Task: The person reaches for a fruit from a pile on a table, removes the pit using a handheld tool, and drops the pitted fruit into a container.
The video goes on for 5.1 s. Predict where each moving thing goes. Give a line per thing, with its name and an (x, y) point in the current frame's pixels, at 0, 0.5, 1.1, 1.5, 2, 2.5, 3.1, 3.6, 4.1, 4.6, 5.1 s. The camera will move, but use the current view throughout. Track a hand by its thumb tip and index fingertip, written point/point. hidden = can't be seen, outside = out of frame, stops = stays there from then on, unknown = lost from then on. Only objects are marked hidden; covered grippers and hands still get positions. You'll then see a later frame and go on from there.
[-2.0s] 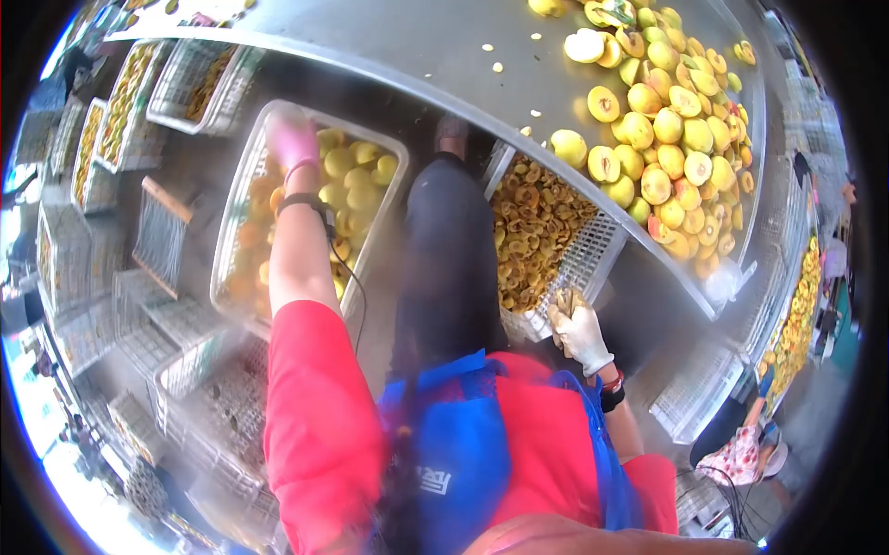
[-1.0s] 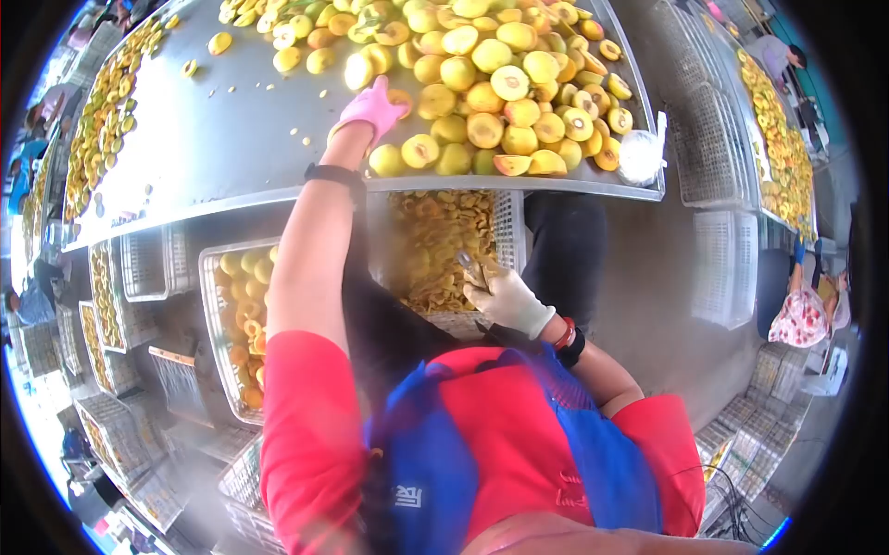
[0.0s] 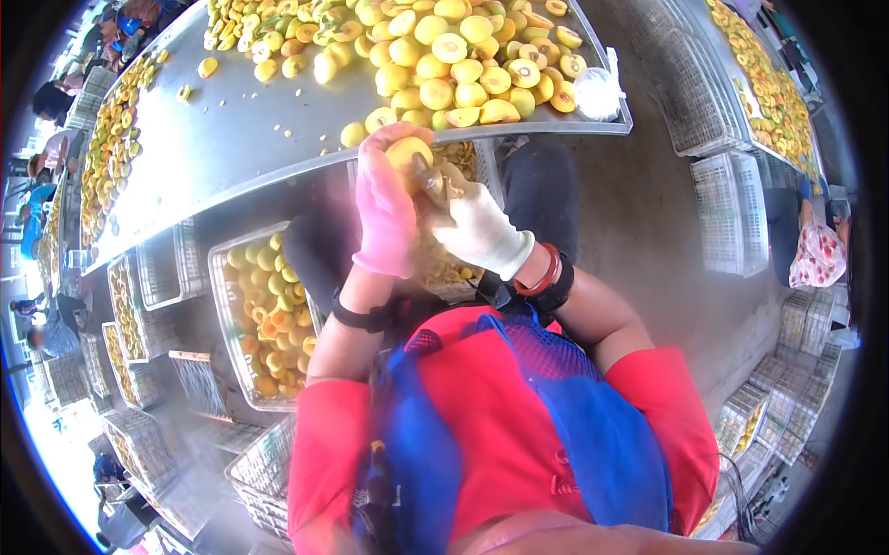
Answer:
metal pitting knife: (431, 180) (444, 186) (438, 204) (434, 212) (424, 220) (393, 238) (427, 224) (420, 228) (435, 219) (452, 206) (463, 163)
yellow peach half: (407, 158) (417, 163) (420, 174) (417, 180) (414, 191) (355, 192) (220, 277) hidden hidden hidden hidden
yellow peach half: (381, 121) (381, 121) (381, 121) (381, 121) (381, 121) (381, 121) (381, 121) (381, 121) (381, 121) (377, 109) (426, 173)
left hand: (367, 149)/(408, 131) (380, 173)/(406, 133) (381, 147)/(431, 143) (357, 150)/(429, 158) (375, 157)/(433, 181) (333, 174)/(366, 180) (220, 263)/(212, 276) (230, 254)/(225, 260) (301, 133)/(295, 118) (390, 117)/(365, 106) (408, 147)/(430, 136)
right hand: (422, 210)/(422, 178) (428, 218)/(430, 190) (431, 224)/(422, 216) (424, 237)/(414, 218) (418, 251)/(418, 253) (394, 266)/(405, 263) (422, 243)/(422, 228) (417, 244)/(415, 224) (439, 231)/(447, 221) (452, 220)/(459, 207) (439, 182)/(441, 166)

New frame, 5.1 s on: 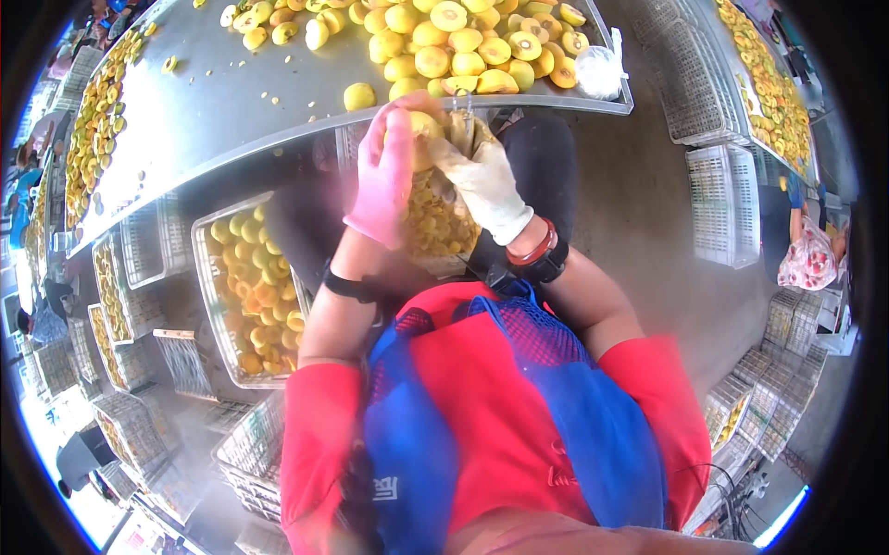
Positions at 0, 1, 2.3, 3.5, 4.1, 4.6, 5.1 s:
metal pitting knife: (461, 129) (450, 181) (426, 209) (446, 202) (412, 201) (416, 194) (434, 165)
yellow peach half: (421, 137) (436, 156) (414, 182) (218, 260) hidden hidden hidden
left hand: (403, 109)/(426, 100) (417, 153)/(443, 126) (355, 147)/(438, 170) (221, 248)/(208, 265) (212, 231)/(199, 244) (375, 90)/(348, 88) (326, 74)/(373, 61)
right hand: (435, 148)/(437, 132) (439, 211)/(437, 193) (420, 234)/(411, 215) (438, 215)/(441, 211) (409, 215)/(415, 206) (413, 208)/(423, 199) (426, 191)/(433, 174)

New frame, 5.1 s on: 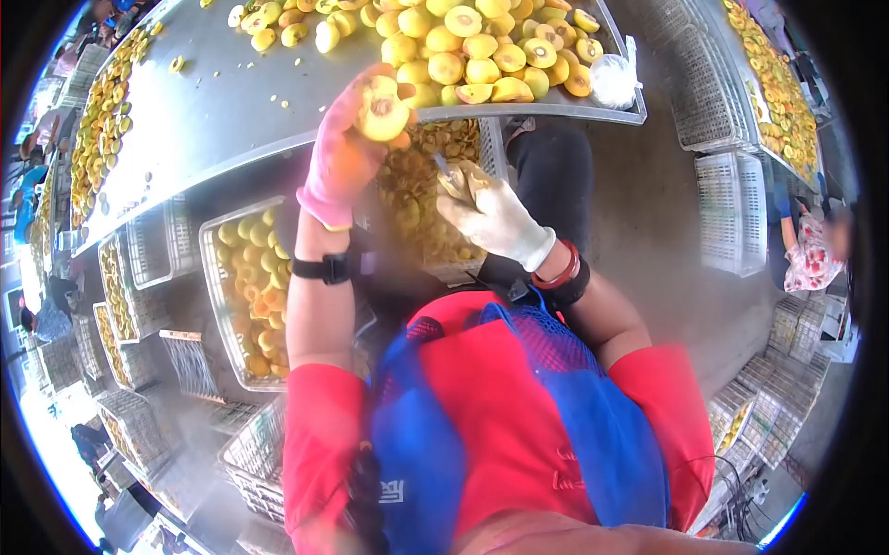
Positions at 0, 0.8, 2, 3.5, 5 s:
metal pitting knife: (451, 179) (458, 192) (431, 217) (439, 201) (469, 199)
yellow peach half: (382, 111) (441, 155) (408, 173) hidden hidden
yellow peach half: (421, 94) (421, 94) (421, 94) (421, 94) (388, 87)
yellow peach half: (413, 74) (413, 74) (413, 74) (413, 74) (371, 70)
left hand: (342, 84)/(390, 70) (411, 149)/(441, 131) (341, 153)/(419, 141) (203, 225)/(193, 231) (398, 98)/(384, 66)
right hand: (443, 205)/(450, 188) (450, 215)/(448, 193) (432, 251)/(431, 249) (433, 217)/(441, 215) (468, 224)/(476, 210)

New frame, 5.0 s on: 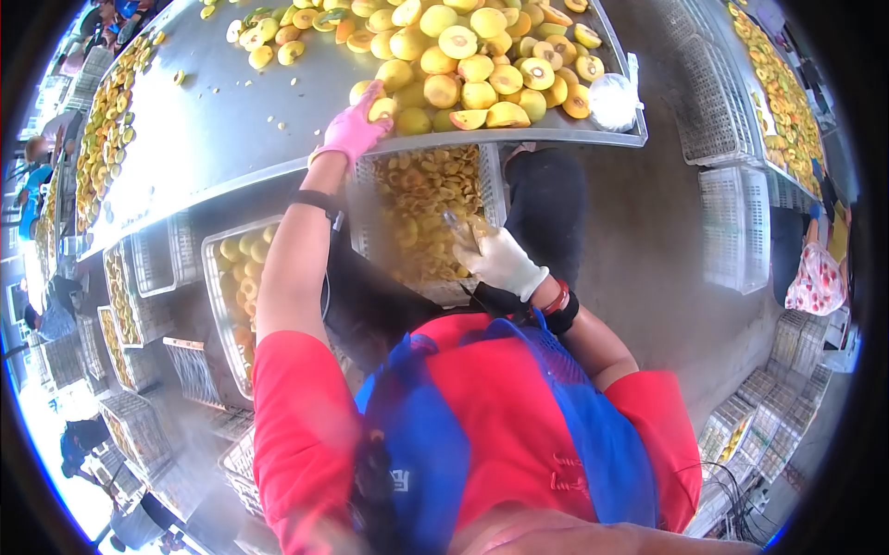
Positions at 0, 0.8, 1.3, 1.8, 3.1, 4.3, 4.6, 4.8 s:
metal pitting knife: (460, 230) (453, 216) (450, 236) (446, 242) (439, 261) (469, 236) (458, 223) (445, 224)
yellow peach half: (382, 111) (419, 199) (431, 212) (426, 214) (420, 233) (231, 255) (227, 285) hidden
yellow peach half: (364, 94) (354, 109) stops
left hand: (391, 124)/(378, 89) (365, 179)/(421, 159) (374, 198)/(442, 190) (370, 211)/(434, 196) (344, 256)/(424, 197) (192, 275)/(215, 241) (230, 276)/(217, 286) (229, 262)/(209, 271)
right hand: (458, 256)/(466, 242) (449, 241)/(457, 218) (446, 260)/(440, 236) (440, 269)/(437, 245) (427, 276)/(424, 268) (462, 250)/(460, 238) (449, 239)/(451, 230) (437, 237)/(438, 229)

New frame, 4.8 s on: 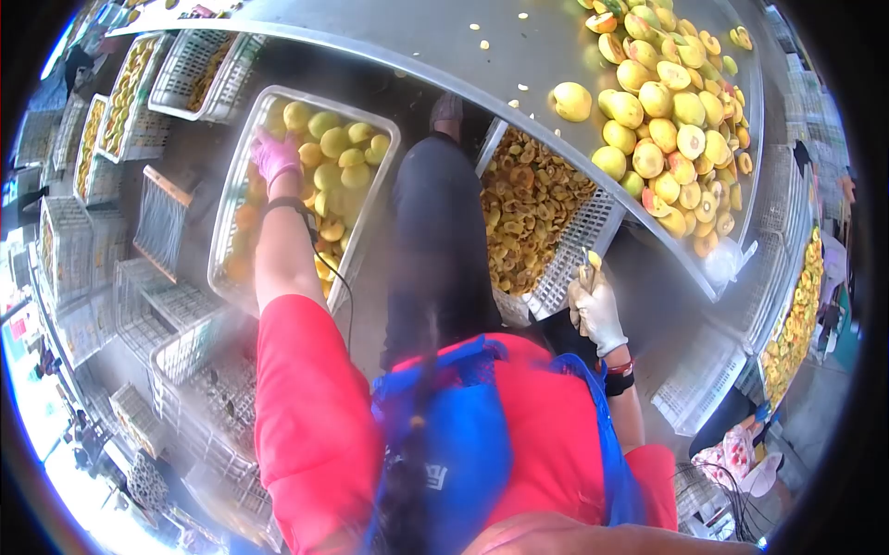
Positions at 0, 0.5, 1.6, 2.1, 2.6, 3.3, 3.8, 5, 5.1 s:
metal pitting knife: (586, 276) (599, 258) (638, 313) (645, 328) (640, 336) (629, 344) (619, 344) (614, 303) (601, 289)
yellow peach half: (569, 101) (569, 101) (638, 246) (653, 305) (652, 321) (637, 293) (639, 310) (470, 185) (378, 168)
left hand: (291, 132)/(258, 127) (349, 75)/(321, 56) (671, 276)/(675, 229) (675, 344)/(688, 300) (663, 366)/(688, 328) (663, 312)/(666, 292) (668, 323)/(658, 314) (412, 172)/(479, 155) (319, 167)/(373, 145)
right hand: (574, 282)/(573, 273) (588, 261)/(602, 245) (620, 331)/(625, 319) (624, 342)/(628, 332) (620, 362)/(617, 345) (617, 352)/(623, 337) (600, 367)/(593, 352) (596, 313)/(595, 306) (587, 296)/(584, 284)

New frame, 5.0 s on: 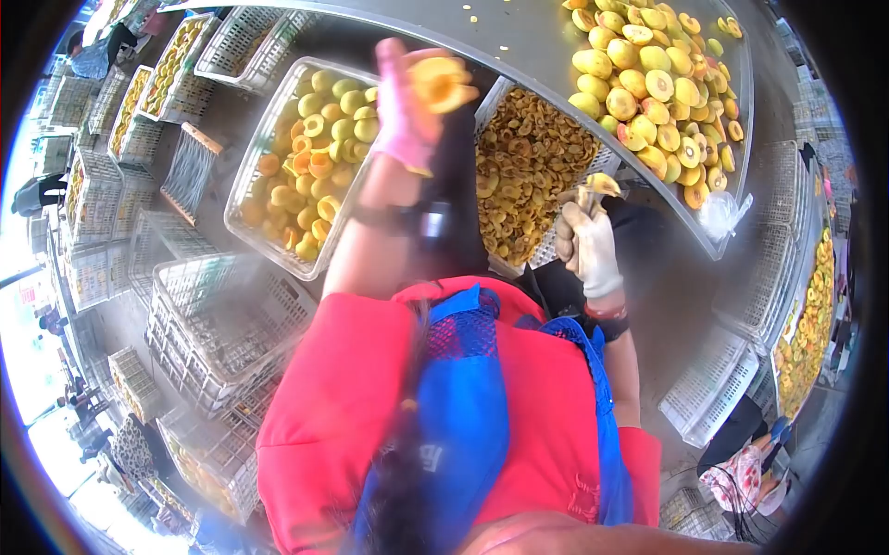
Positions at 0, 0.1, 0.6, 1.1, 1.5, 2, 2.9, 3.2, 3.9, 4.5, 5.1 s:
metal pitting knife: (586, 200) (577, 200) (553, 199) (539, 189) (547, 193) (552, 198) (591, 212) (611, 210) (621, 196) (670, 222) (631, 215)
yellow peach half: (440, 83) (376, 87) (283, 99) hidden hidden hidden hidden hidden hidden hidden hidden
yellow peach half: (585, 105) (585, 105) (585, 105) (585, 105) (585, 105) (585, 105) (588, 90) (589, 83) (614, 163) (633, 182) (632, 187)
left hand: (387, 45)/(442, 54) (331, 66)/(373, 64) (293, 91)/(273, 89) (303, 81)/(282, 83) (326, 129)/(312, 117) (315, 134)/(312, 129) (606, 123)/(581, 101) (601, 58)/(607, 77) (631, 137)/(634, 145) (653, 197)/(654, 153) (645, 170)/(658, 160)
right hand: (569, 210)/(567, 205) (563, 206)/(560, 198) (539, 204)/(546, 202) (526, 189)/(531, 190) (535, 197)/(537, 196) (539, 202)/(541, 201) (580, 221)/(591, 214) (597, 220)/(610, 205) (602, 213)/(630, 194) (649, 224)/(655, 211) (609, 227)/(624, 219)

